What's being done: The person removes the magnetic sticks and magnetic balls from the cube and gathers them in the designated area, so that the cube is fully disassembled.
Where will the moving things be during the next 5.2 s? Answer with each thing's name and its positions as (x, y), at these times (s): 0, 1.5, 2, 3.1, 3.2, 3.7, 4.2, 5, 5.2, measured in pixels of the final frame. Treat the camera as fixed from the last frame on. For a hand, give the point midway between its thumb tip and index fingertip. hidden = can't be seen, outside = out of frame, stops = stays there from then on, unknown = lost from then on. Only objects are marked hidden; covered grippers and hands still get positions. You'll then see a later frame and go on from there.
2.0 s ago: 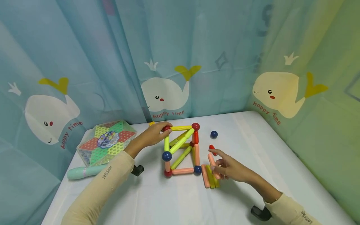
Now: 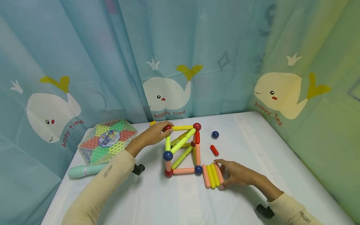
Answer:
long pink magnetic stick: (198, 155) (198, 155) (198, 154) (199, 154) (199, 154) (200, 154) (202, 155) (205, 155) (207, 154)
right hand: (223, 173) (217, 156) (203, 148) (204, 148) (205, 148) (206, 156) (206, 159) (209, 160) (211, 159)

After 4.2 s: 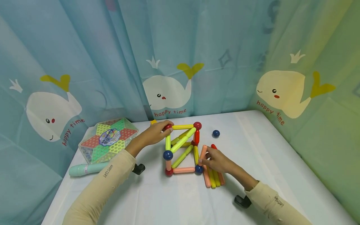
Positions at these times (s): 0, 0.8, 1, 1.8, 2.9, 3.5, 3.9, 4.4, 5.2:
long pink magnetic stick: (202, 155) (205, 155) (208, 154) (230, 169) (224, 173) stops
right hand: (207, 159) (210, 159) (212, 158) (234, 165) (229, 168) (221, 144) (206, 131) stops

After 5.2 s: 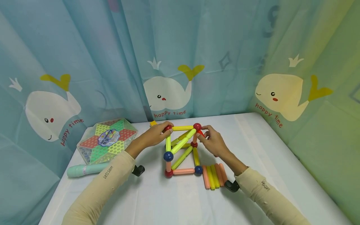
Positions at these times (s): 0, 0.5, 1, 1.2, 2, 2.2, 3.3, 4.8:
short red magnetic stick: (201, 134) (207, 135) (218, 143) (224, 151) (221, 153) (223, 152) (216, 151) (216, 152)
right hand: (206, 132) (208, 133) (221, 144) (227, 152) (229, 151) (228, 150) (219, 153) (221, 149)

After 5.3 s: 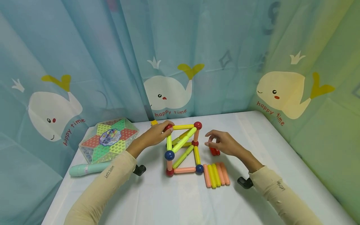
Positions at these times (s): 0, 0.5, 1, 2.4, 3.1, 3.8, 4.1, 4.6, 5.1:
short lime-green magnetic stick: (192, 132) (192, 132) (192, 132) (193, 133) (193, 133) (194, 134) (194, 134) (195, 135) (207, 138)
right hand: (213, 141) (202, 138) (198, 132) (199, 134) (199, 135) (200, 137) (200, 137) (201, 135) (212, 138)

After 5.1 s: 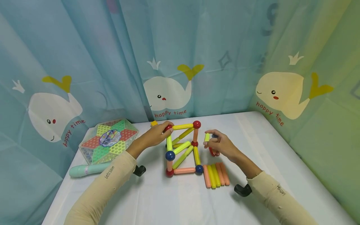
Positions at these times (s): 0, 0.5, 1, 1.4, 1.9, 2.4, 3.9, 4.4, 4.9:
short lime-green magnetic stick: (207, 139) (224, 148) (221, 148) (221, 148) (220, 149) hidden (220, 149) stops
long lime-green magnetic stick: (182, 148) (182, 148) (182, 148) (182, 148) (182, 148) (182, 148) (186, 154) (212, 156) (237, 169)
right hand: (212, 138) (229, 149) (227, 150) (226, 149) (226, 148) (200, 147) (185, 158) (213, 159) (236, 162)

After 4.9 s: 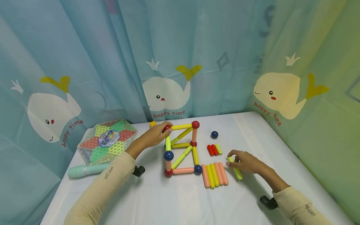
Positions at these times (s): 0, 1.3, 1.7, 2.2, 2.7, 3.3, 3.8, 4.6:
long lime-green magnetic stick: (235, 169) (228, 173) stops
right hand: (234, 162) (233, 163) (224, 143) (208, 124) (202, 125) (199, 127) stops

